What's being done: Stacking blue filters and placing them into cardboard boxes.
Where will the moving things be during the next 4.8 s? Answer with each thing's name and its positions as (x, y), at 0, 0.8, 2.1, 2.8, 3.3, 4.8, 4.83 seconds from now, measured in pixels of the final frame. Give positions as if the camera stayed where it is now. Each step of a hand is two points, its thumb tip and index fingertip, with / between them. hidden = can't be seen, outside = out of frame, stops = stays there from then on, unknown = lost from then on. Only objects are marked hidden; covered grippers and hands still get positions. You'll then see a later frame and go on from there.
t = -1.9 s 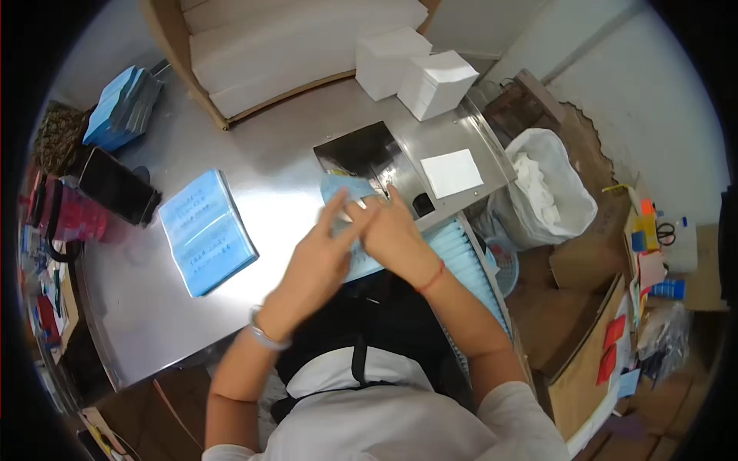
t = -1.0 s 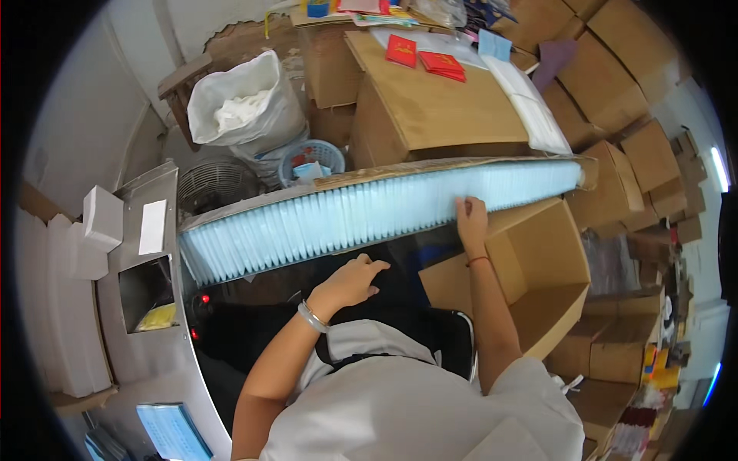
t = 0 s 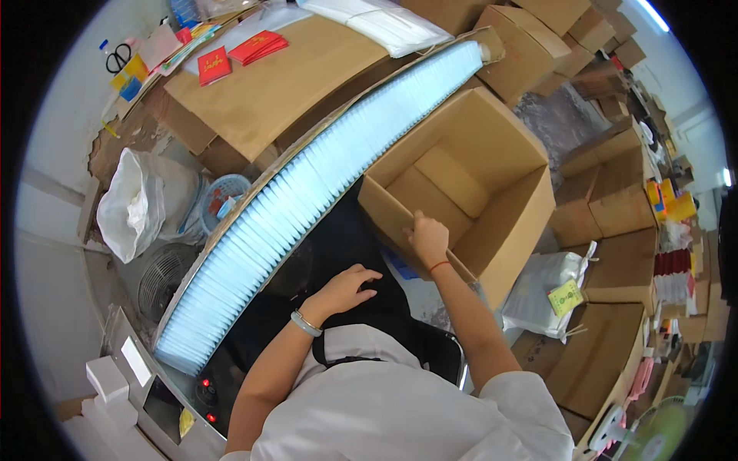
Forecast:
row of light blue packets: (344, 150) (344, 150) (326, 179) (314, 185) (459, 179) (392, 227) (392, 227)
left hand: (372, 293)/(380, 276) (368, 272)/(369, 255) (316, 229)/(300, 199) (294, 215)/(246, 230) (438, 208)/(387, 179) (361, 237)/(359, 204) (363, 225)/(360, 193)
right hand: (405, 230)/(417, 222) (360, 131)/(372, 127) (370, 147)/(375, 114) (345, 152)/(367, 105) (504, 176)/(542, 139) (342, 147)/(357, 115) (344, 147)/(360, 114)

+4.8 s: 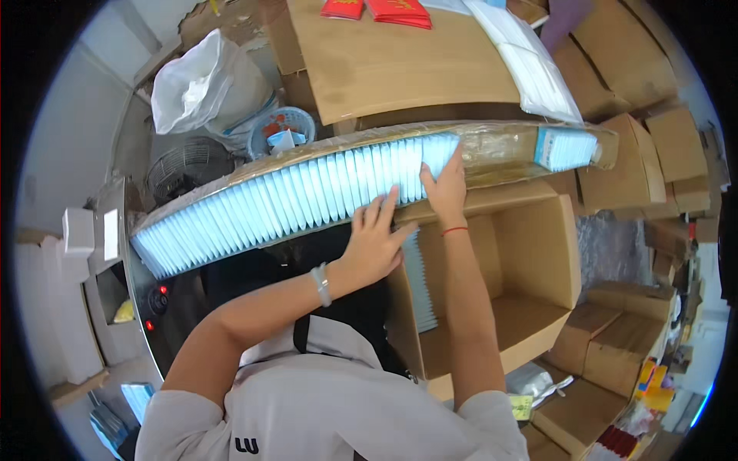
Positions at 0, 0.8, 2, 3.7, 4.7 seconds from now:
row of light blue packets: (375, 177) (369, 184) (356, 165) (455, 260) (455, 260)
roll of clear tape: hidden hidden hidden (597, 154) (440, 179)
left hand: (392, 247)/(409, 218) (386, 215)/(346, 180) (340, 202)/(282, 167) (273, 236)/(282, 223) (314, 254)/(290, 205)
right hand: (422, 162)/(457, 141) (431, 164)/(462, 145) (402, 166)/(451, 135) (587, 146)/(595, 152) (378, 183)/(415, 151)

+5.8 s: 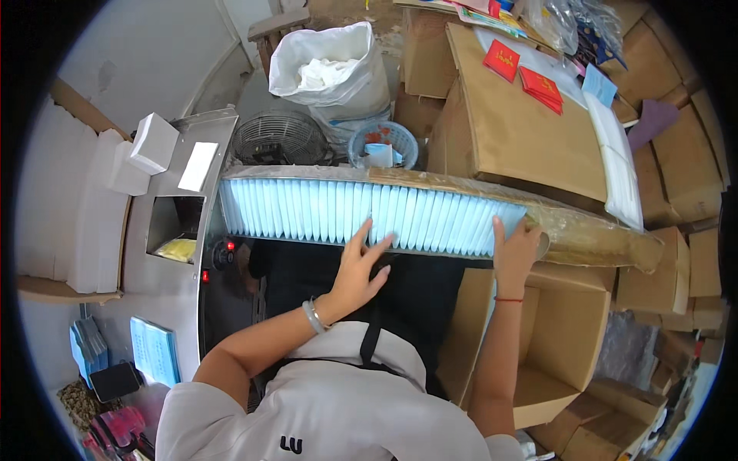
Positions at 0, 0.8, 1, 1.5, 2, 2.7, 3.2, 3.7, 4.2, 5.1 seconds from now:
row of light blue packets: (438, 221) (431, 215) (437, 211) (463, 223) (548, 340) (524, 320) stops
left hand: (383, 268)/(391, 232) (389, 234)/(343, 180) (389, 228)/(342, 178) (400, 230)/(370, 192) (529, 326)/(542, 283) (487, 341)/(497, 327) (440, 301)/(463, 283) unknown
right hand: (495, 218)/(524, 219) (469, 232)/(525, 210) (467, 229)/(524, 207) (468, 227)/(526, 212) (540, 367)/(567, 391) (483, 307)/(502, 316) (451, 277)/(459, 275) (449, 277)/(451, 272) (470, 279)/(478, 272) (515, 227)/(531, 219)

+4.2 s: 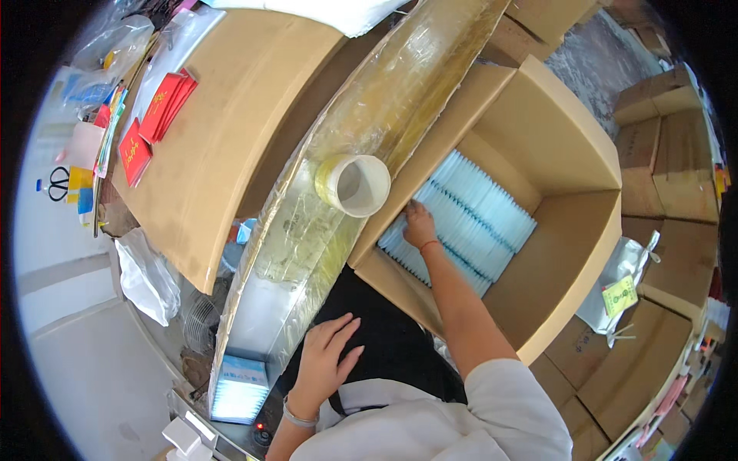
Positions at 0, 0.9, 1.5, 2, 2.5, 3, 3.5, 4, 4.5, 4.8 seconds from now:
roll of clear tape: (353, 184) (359, 179) (273, 310) (272, 307) (272, 306) (269, 315) (266, 328) (275, 313) (267, 335) (261, 344)
left hand: (360, 350)/(357, 322) (310, 346)/(295, 310) (265, 323)/(239, 311) (274, 318)/(246, 302) (270, 319)/(244, 304) (269, 319)/(245, 305) (274, 326)/(240, 314) (283, 317)/(241, 301) (265, 346)/(240, 332) (266, 366)/(248, 351)
right hand: (405, 216)/(404, 200) (332, 194)/(330, 167) (293, 314)/(281, 294) unknown

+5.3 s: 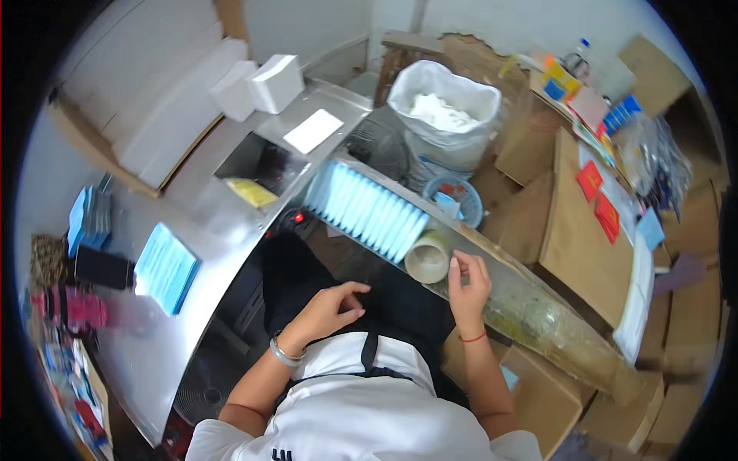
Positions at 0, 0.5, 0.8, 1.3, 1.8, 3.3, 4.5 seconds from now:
stack of white tissues: (277, 83) (277, 83) (277, 83) (277, 83) (277, 83) (273, 101) (246, 106)
blue printed plastic sleeve: (167, 267) (167, 267) (167, 267) (167, 267) (167, 267) (167, 267) (256, 222)
left hand: (361, 312)/(367, 290) (325, 322)/(333, 292) (274, 305)/(276, 276) (215, 257)/(175, 260) (223, 249)/(182, 249) (197, 269)/(163, 259) (262, 255)/(248, 229)
right hand: (452, 261)/(455, 253) (355, 209)/(340, 192) (423, 39)/(393, 36) (328, 137)/(336, 118) (335, 126)/(339, 92) (285, 119)/(283, 94) (275, 192)/(255, 176)

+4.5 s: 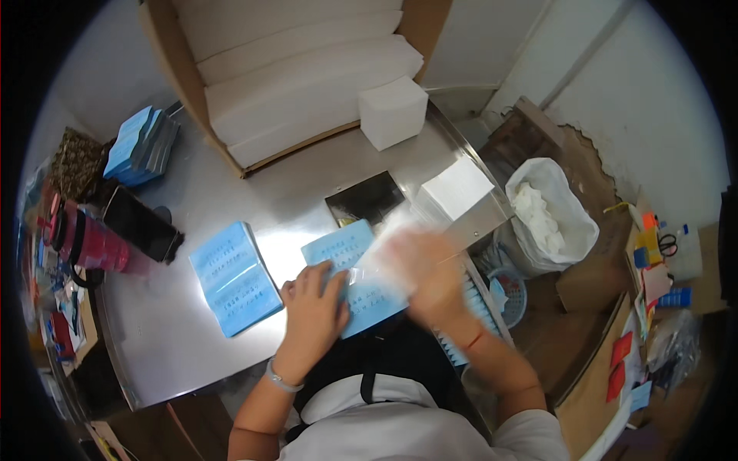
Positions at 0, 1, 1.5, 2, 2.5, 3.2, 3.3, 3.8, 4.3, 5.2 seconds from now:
blue printed plastic sleeve: (354, 278) (360, 275) (384, 240) (384, 240) hidden hidden hidden hidden hidden hidden
blue printed plastic sleeve: (235, 278) (235, 278) (235, 278) (301, 268) (352, 280) (355, 278) (345, 277) (351, 275) (346, 272) (410, 245)
folded white tissue: (390, 251) (368, 301) hidden hidden hidden hidden hidden hidden hidden hidden
folded white tissue: hidden hidden hidden (463, 193) (551, 205) hidden hidden hidden hidden hidden
folded white tissue: hidden hidden hidden hidden hidden (464, 189) (376, 268) (351, 261) (344, 247) hidden
left hand: (342, 307)/(340, 277) (351, 315)/(343, 283) (306, 308)/(299, 275) (304, 291)/(289, 283) (341, 310)/(330, 282) (341, 311)/(342, 283) (334, 309)/(337, 278) (342, 309)/(348, 286) (363, 306)/(340, 281) (286, 300)/(267, 270)
right hand: (398, 273)/(388, 249) (418, 253)/(415, 228) (405, 223)/(407, 222) (458, 212)/(455, 194) (498, 230)/(503, 190) (464, 221)/(457, 197) (411, 277)/(392, 260) (440, 211)/(441, 193) (455, 216)/(454, 200) (442, 211)/(447, 204)

